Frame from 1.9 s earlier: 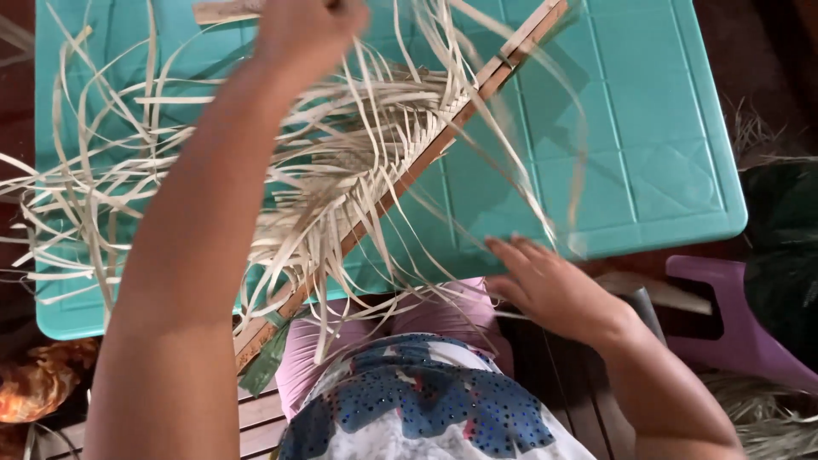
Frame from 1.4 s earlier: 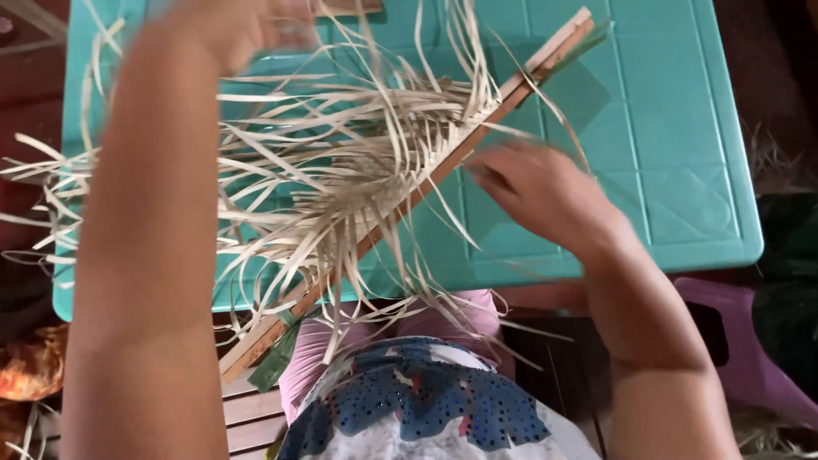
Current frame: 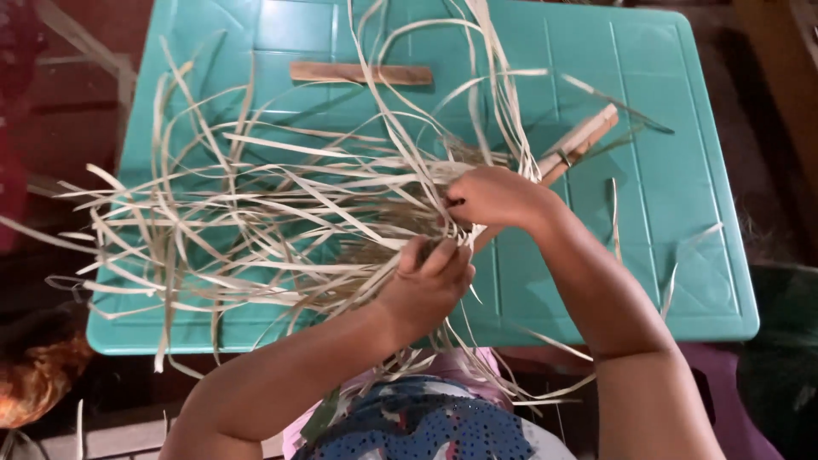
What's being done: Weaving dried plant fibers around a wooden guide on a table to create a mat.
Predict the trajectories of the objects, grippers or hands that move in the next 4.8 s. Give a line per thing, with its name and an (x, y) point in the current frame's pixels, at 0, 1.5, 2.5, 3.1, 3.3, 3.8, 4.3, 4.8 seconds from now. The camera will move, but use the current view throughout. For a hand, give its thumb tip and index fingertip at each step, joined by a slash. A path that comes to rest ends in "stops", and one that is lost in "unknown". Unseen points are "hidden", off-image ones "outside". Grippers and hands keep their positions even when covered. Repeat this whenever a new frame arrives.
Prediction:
woven dried fiber mat on wooden guide: (409, 224) (448, 242) (450, 244) (442, 248) (445, 249) (445, 256) (450, 258) (442, 254)
left hand: (468, 271)/(466, 273) (448, 245)/(439, 244) (447, 237)/(442, 234) (438, 238)/(430, 238) (445, 235)/(431, 235) (443, 238)/(422, 257) (442, 234)/(422, 255) (447, 235)/(436, 245)
right hand: (455, 208)/(465, 213) (470, 236)/(479, 227) (465, 227)/(463, 220) (458, 226)/(466, 226) (465, 227)/(476, 218) (458, 269)/(461, 270) (459, 336)/(452, 326) (467, 249)/(463, 253)

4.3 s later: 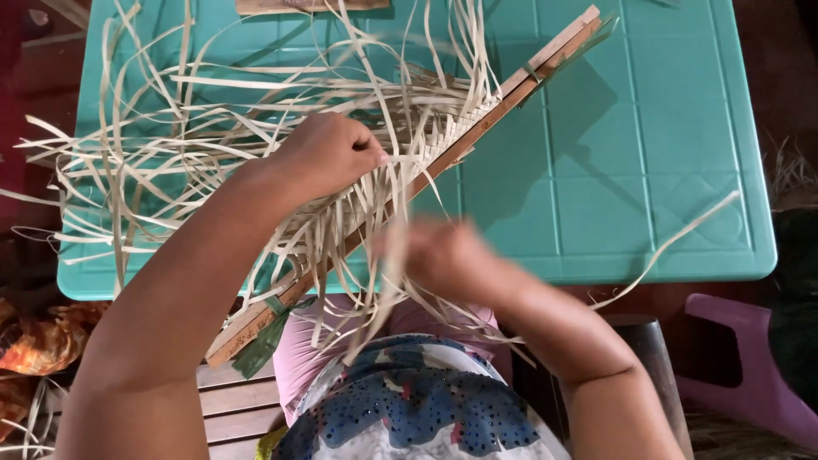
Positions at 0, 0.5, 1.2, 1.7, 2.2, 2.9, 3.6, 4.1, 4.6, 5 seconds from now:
woven dried fiber mat on wooden guide: (381, 179) (382, 180) (398, 172) (389, 176) (395, 174) (395, 172) (399, 169) stops
left hand: (376, 155)/(353, 178) (386, 158)/(376, 170) (395, 163)/(373, 162) (399, 155)/(381, 171) (395, 152)/(382, 162) (401, 155)/(378, 162) (407, 159)/(391, 168) (409, 156)/(384, 170) (412, 153)/(389, 165) (416, 154)/(387, 161)
right hand: (389, 261)/(384, 252) (407, 172)/(405, 178) (413, 145)/(419, 161) (399, 185)/(408, 182) (432, 188)/(439, 187) (429, 116)/(430, 129) (429, 148)/(438, 154) (485, 158)/(492, 147) (437, 132)/(435, 140) (444, 132)/(445, 132)

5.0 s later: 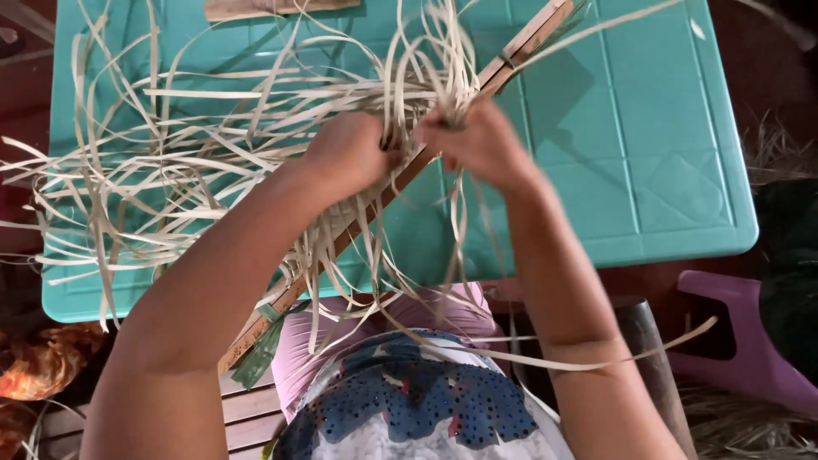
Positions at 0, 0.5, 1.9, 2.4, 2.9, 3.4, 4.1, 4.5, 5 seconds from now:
woven dried fiber mat on wooden guide: (383, 169) (389, 170) (370, 170) (368, 172) (375, 173) (367, 176) (349, 190) (354, 187) (354, 180)
left hand: (396, 151)/(367, 161) (393, 146)/(366, 165) (402, 148)/(380, 161) (401, 152)/(380, 168) (410, 164)/(388, 135) (408, 170)/(398, 162) outside/(337, 30) (392, 156)/(405, 163) (170, 137)/(177, 130)
right hand: (422, 128)/(424, 127) (414, 126)/(423, 122) (499, 159)/(502, 134) (379, 18)/(394, 26) (412, 147)/(411, 135) (406, 138)/(418, 148) (422, 84)/(400, 83) (514, 1)/(508, 7) (521, 23)/(508, 29)

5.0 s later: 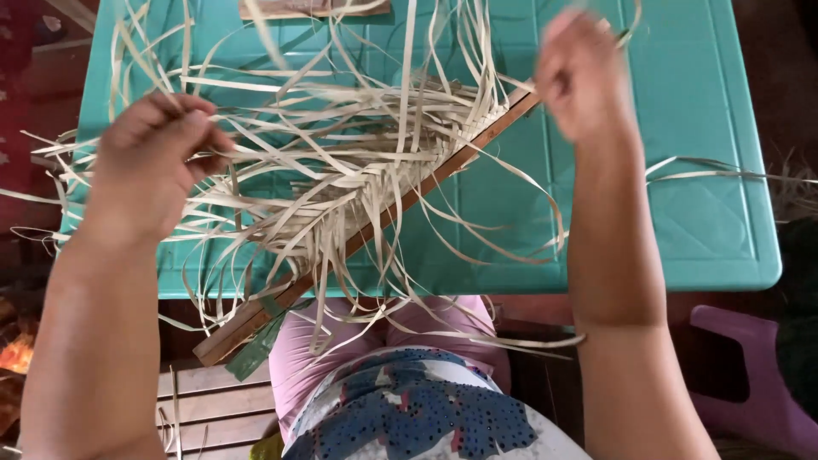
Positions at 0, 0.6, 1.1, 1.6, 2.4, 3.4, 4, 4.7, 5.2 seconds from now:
woven dried fiber mat on wooden guide: (377, 181) (401, 166) (398, 169) (399, 169) (399, 170) (386, 175) (380, 176) stops
left hand: (203, 122)/(210, 116) (402, 119)/outside (381, 78)/(368, 70) (389, 136)/(384, 80) (396, 155)/(391, 161) (396, 162)/(393, 172) (395, 154)/(382, 171) stops
right hand: (557, 42)/(544, 47) (441, 158)/(438, 154) (438, 158)/(435, 154) (435, 158)/(438, 157) (437, 153)/(436, 148) (408, 151)/(415, 136) (412, 132)/(404, 151) (483, 132)/(516, 139) (473, 80)/(463, 90)

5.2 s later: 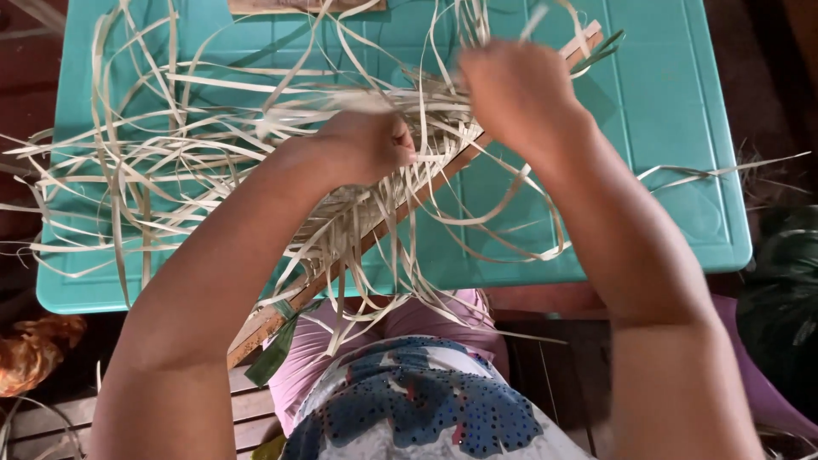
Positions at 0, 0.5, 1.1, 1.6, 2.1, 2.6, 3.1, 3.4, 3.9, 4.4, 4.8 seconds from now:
woven dried fiber mat on wooden guide: (392, 179) (394, 179) (396, 178) (402, 178) (406, 175) (408, 176) (408, 177) (413, 174) (417, 171) stops
left hand: (408, 156)/(398, 172) (407, 152)/(392, 174) (405, 159)/(397, 172) (418, 157)/(398, 167) (412, 151)/(399, 169) (426, 149)/(396, 162) (422, 153)/(401, 165) (421, 156)/(401, 163) (430, 154)/(403, 167) stops
right hand: (486, 85)/(477, 95) (415, 204)/(424, 191) (452, 62)/(470, 59) (427, 129)/(432, 136) (439, 185)/(440, 176) (430, 196)/(427, 201) (447, 131)/(444, 140) (498, 43)/(492, 73) (438, 138)/(450, 154) (439, 192)/(444, 187) (461, 188)/(463, 186)

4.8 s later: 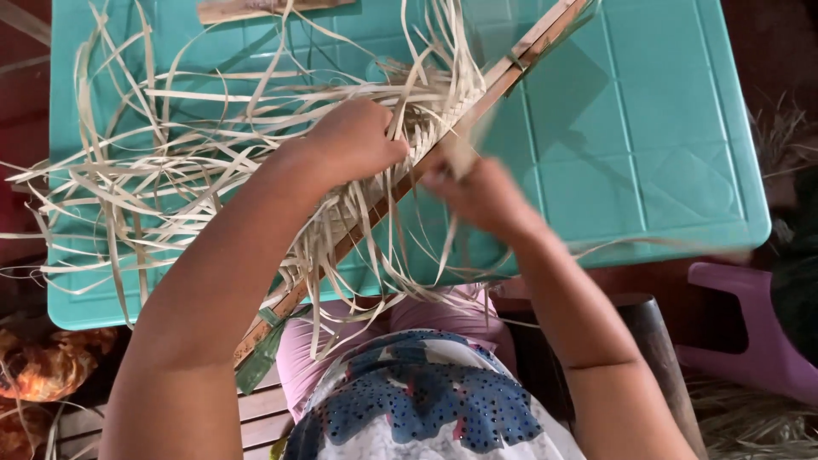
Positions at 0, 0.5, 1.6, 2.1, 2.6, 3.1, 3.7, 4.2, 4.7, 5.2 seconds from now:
woven dried fiber mat on wooden guide: (386, 162) (385, 162) (388, 160) (386, 160) (390, 161) (386, 166) (369, 163) (374, 162) stops
left hand: (399, 150)/(366, 159) (405, 137)/(380, 153) (406, 149)/(386, 155) (403, 148)/(379, 159) (403, 143)/(369, 158) (404, 143)/(377, 160) (407, 144)/(388, 160) (402, 146)/(369, 148) (404, 148)/(384, 158) (410, 153)/(379, 163)
right hand: (432, 181)/(436, 177) (432, 178)/(439, 188) (424, 134)/(421, 139) (420, 121)/(432, 131) (434, 189)/(433, 177) (450, 258)/(446, 230) (485, 283)/(463, 259) (439, 26)/(414, 21) (586, 222)/(592, 185) (426, 137)/(423, 130)

